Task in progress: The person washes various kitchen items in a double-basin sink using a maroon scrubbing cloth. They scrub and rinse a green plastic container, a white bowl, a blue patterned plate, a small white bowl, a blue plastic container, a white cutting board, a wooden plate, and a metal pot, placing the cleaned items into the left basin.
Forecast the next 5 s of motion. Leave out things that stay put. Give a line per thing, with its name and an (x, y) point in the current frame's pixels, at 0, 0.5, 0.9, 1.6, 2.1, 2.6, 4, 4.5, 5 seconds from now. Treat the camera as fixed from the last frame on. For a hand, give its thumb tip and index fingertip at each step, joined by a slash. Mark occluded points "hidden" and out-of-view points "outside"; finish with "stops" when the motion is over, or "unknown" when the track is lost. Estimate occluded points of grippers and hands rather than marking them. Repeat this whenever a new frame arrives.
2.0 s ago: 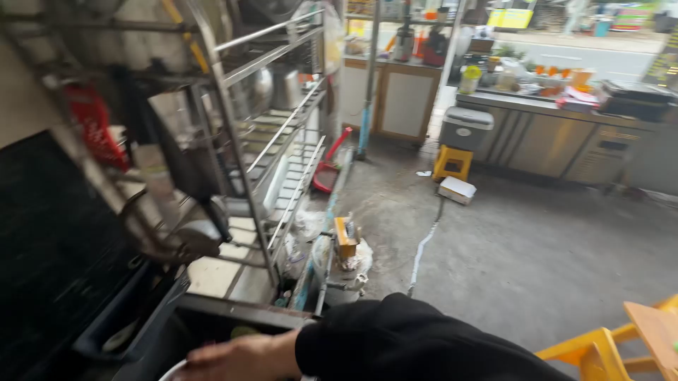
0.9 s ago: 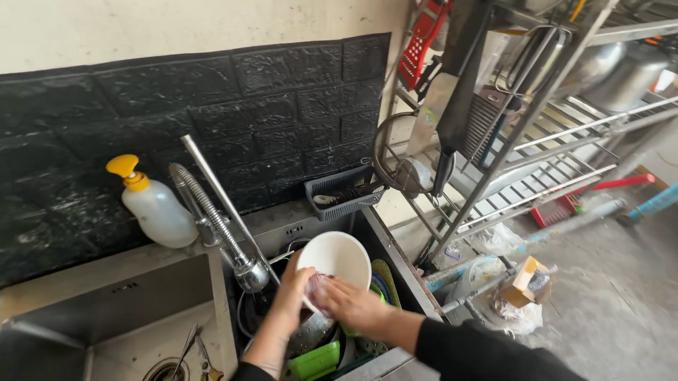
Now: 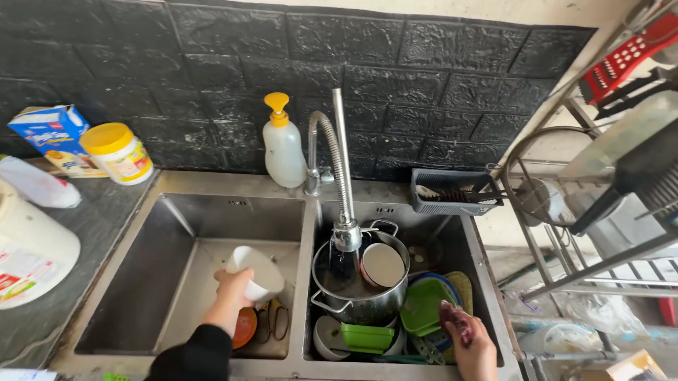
maroon scrubbing cloth: (456, 320) (446, 326) (456, 321) (435, 230) (420, 244) (390, 275) (440, 313) (482, 319) (432, 244)
small white bowl with reddish outside: (382, 265) (382, 265) (387, 266) (390, 244) (394, 262) (405, 283) (268, 319) (283, 309) (283, 309)
green plastic container: (426, 307) (426, 307) (426, 307) (426, 307) (426, 307) (426, 307) (426, 307) (428, 307) (434, 291)
left hand: (250, 278)/(223, 277) (330, 269)/(341, 266) (373, 271)/(371, 278) (372, 256)/(376, 248) (367, 237)/(391, 249) (403, 251)/(405, 258) (249, 306)/(255, 304) (413, 337)/(411, 331) (418, 300)/(420, 296)
right hand: (449, 323)/(456, 310) (439, 328)/(447, 316) (453, 321)/(459, 313) (419, 238)/(412, 235) (403, 245)/(407, 252) (398, 309)/(383, 280) (439, 330)/(440, 312) (478, 323)/(486, 317) (438, 248)/(431, 246)

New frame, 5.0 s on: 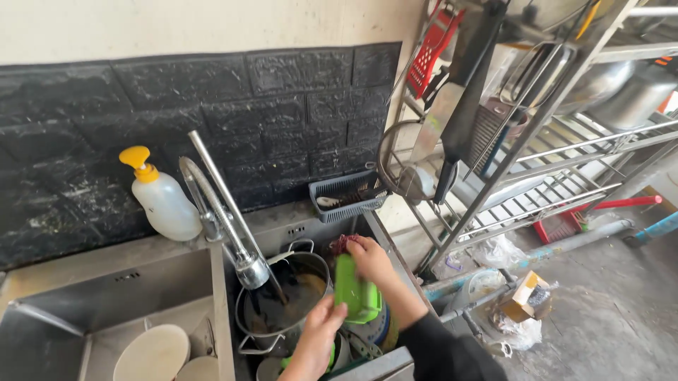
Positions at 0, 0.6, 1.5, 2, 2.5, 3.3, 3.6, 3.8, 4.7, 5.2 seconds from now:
maroon scrubbing cloth: (342, 244) (353, 237) (321, 277) (295, 312) (304, 265) (307, 248) (331, 289) (346, 283) (291, 320) (276, 326)
green plastic container: (356, 287) (325, 268) (323, 286) (313, 283) (320, 313) (327, 301) (312, 269) (306, 276) (303, 310) (158, 352)
left hand: (344, 301)/(346, 296) (299, 284)/(307, 278) (301, 268)/(305, 260) (290, 268)/(302, 265) (300, 290)/(300, 270) (316, 268)/(314, 258) (291, 263)/(292, 246) (289, 259)/(287, 256) (282, 279)/(291, 281) (165, 323)/(164, 322)
right hand: (347, 247)/(343, 247) (358, 236)/(345, 245) (329, 284)/(327, 274) (310, 316)/(304, 304) (307, 273)/(311, 263) (325, 262)/(326, 258) (329, 280)/(325, 289) (340, 282)/(347, 287) (310, 327)/(297, 324) (295, 317)/(279, 314)

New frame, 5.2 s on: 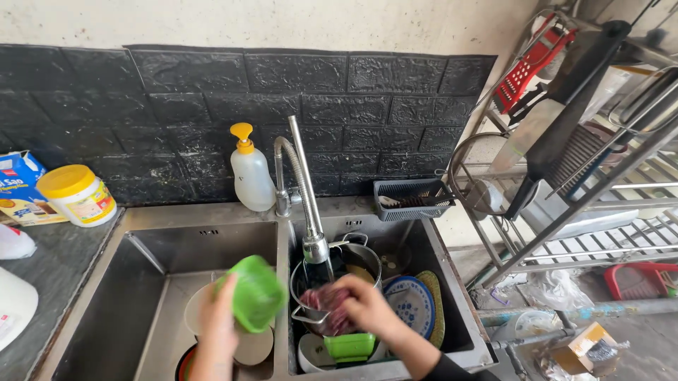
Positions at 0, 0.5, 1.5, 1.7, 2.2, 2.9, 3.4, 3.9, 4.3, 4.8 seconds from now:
maroon scrubbing cloth: (328, 307) (447, 290) (458, 301) (400, 254) (384, 238) (398, 305) (382, 299) (363, 274) (361, 274) (328, 290)
green plastic container: (254, 293) (257, 343) stops
blue patterned plate: (409, 307) (409, 307) (417, 295) (419, 292) (394, 266) (388, 274) (361, 284) (286, 308) (226, 316) (236, 292)
left hand: (238, 280)/(234, 280) (279, 297)/(281, 298) (413, 290)/(415, 285) (392, 282)/(397, 274) (361, 264)/(375, 253) (359, 251)/(375, 248) (332, 269)/(342, 258) (239, 305)/(253, 297) (183, 319)/(172, 314) (299, 203)/(306, 197)
right hand: (346, 303)/(332, 297) (463, 280)/(460, 271) (466, 300)/(457, 282) (391, 269)/(391, 250) (379, 247)/(378, 228) (384, 325)/(373, 299) (378, 309)/(378, 280) (367, 268)/(367, 247) (364, 254)/(366, 256) (336, 283)/(326, 277)

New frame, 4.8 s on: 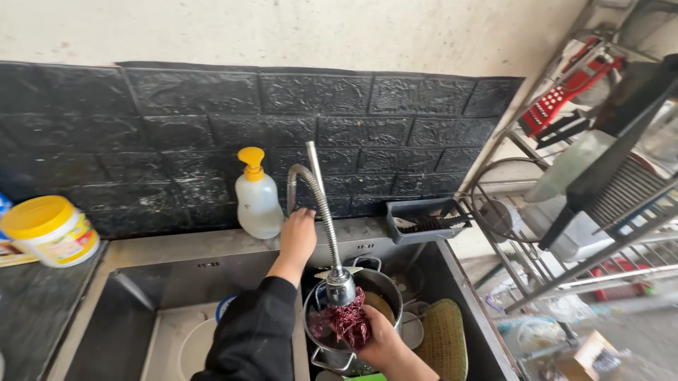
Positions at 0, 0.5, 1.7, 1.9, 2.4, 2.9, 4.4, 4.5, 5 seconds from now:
maroon scrubbing cloth: (344, 320) (338, 319) (472, 302) (454, 296) (395, 276) (438, 267) (423, 290) (397, 298) (396, 323)
yellow woven-pattern tray with green rim: (443, 339) (443, 339) (450, 328) (439, 299) (437, 295) (419, 307) (453, 313) (449, 313) (444, 324)
left hand: (306, 223)/(313, 216) (305, 225)/(301, 225) (432, 329)/(439, 318) (403, 305)/(399, 289) (386, 304)/(379, 291) (355, 300)/(357, 295) (380, 298)/(389, 290) (378, 298)/(386, 289) (365, 308)/(376, 301)
right hand: (353, 311)/(342, 305) (354, 300)/(338, 295) (479, 274)/(463, 282) (453, 282)/(440, 291) (386, 288)/(381, 266) (435, 260)/(438, 256) (419, 273)/(421, 291) (407, 323)/(398, 311) (411, 340)/(396, 319)

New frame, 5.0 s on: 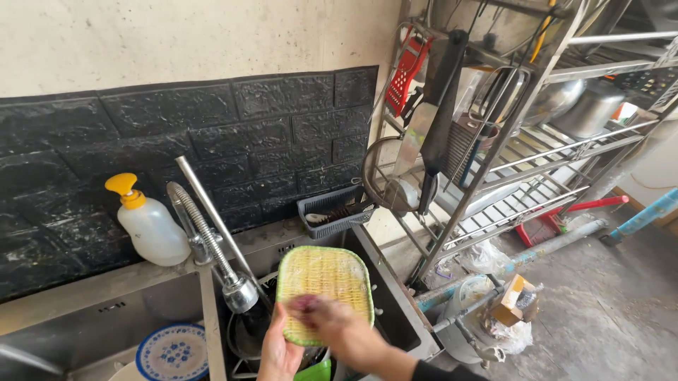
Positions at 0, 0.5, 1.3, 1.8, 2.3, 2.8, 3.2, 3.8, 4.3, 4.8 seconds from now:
maroon scrubbing cloth: (304, 308) (320, 312) (277, 321) (365, 308) (368, 320) stops
green plastic container: (315, 371) (315, 371) (315, 371) (315, 371) (315, 371) outside outside (336, 329) (284, 298) (292, 321)
yellow woven-pattern tray with green rim: (324, 295) (312, 300) (313, 309) (181, 378) outside stops
left hand: (281, 303)/(294, 293) (267, 311)/(285, 298) (268, 320)/(280, 306) outside (238, 371)/(241, 360) (314, 373)/(322, 380) (322, 365)/(315, 369) (334, 304)/(328, 318) (277, 324)/(277, 335) (283, 333)/(265, 330)
right hand: (319, 321)/(306, 304) (326, 322)/(315, 314) (279, 337)/(273, 314) (379, 316)/(367, 302) (383, 333)/(373, 316) stops

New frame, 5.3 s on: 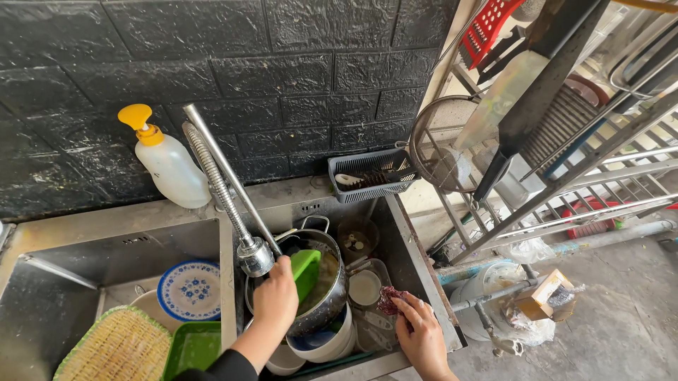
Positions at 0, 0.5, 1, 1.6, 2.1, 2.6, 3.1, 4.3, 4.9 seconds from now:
maroon scrubbing cloth: (390, 301) (389, 301) (394, 300) (327, 257) (319, 266) (291, 274) (303, 294) (312, 266) (328, 267)
green plastic container: (303, 274) (306, 269) (309, 258) (342, 263) (323, 253) (322, 251) (328, 263) (320, 251) (332, 238)
left hand: (285, 276)/(285, 269) (289, 282)/(290, 274) (306, 259)/(289, 246) (308, 251)/(313, 242) (285, 241)/(316, 255) (277, 244)/(290, 258) (296, 249)/(304, 249) (293, 258)/(300, 242) (320, 257)/(302, 232)
right hand: (402, 316)/(394, 298) (401, 314)/(394, 296) (402, 290)/(391, 284) (332, 261)/(325, 249) (309, 280)/(291, 270) (303, 287)/(289, 263) (312, 312)/(295, 276) (324, 300)/(306, 276) (332, 277)/(326, 265)

